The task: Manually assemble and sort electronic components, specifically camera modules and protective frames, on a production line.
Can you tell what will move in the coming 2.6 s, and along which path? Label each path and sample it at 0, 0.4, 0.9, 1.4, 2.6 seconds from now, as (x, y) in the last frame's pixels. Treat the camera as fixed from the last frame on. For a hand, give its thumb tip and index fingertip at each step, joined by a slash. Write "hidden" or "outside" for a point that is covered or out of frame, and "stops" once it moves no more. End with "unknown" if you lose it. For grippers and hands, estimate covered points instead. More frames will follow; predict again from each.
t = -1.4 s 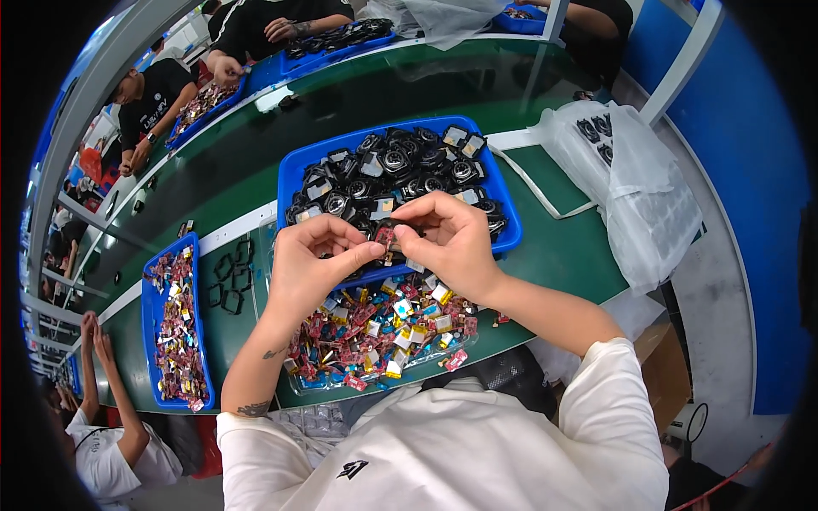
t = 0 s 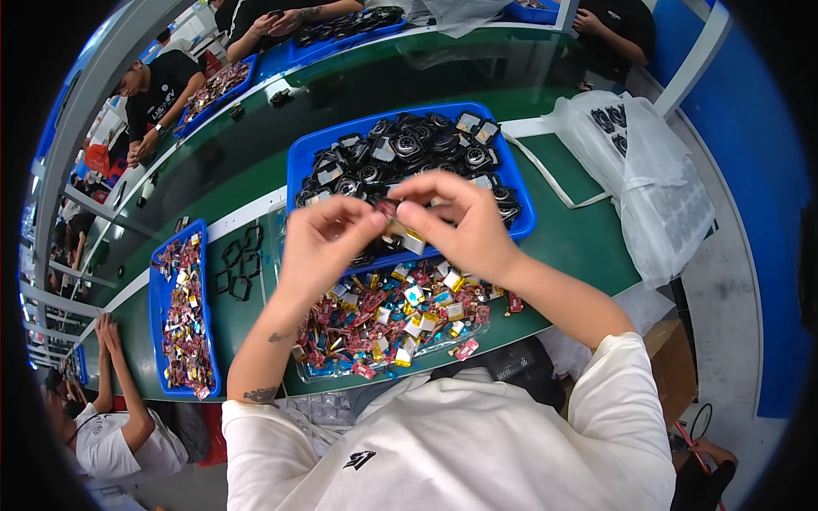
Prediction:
black housing with red circuit board: (396, 222) (268, 152) (295, 160) (295, 160) hidden
small bunch of red circuit boards with batteries: (496, 294) (496, 294) (496, 294) (513, 284) (566, 244)
left hand: (374, 215)/(372, 212) (247, 156)/(243, 165) (272, 167)/(264, 173) (270, 192)/(268, 177) (241, 193)/(246, 180)
right hand: (407, 206)/(403, 190) (527, 203)/(528, 205) (506, 272)/(500, 247) (519, 291)/(517, 273) (511, 265)/(511, 261)

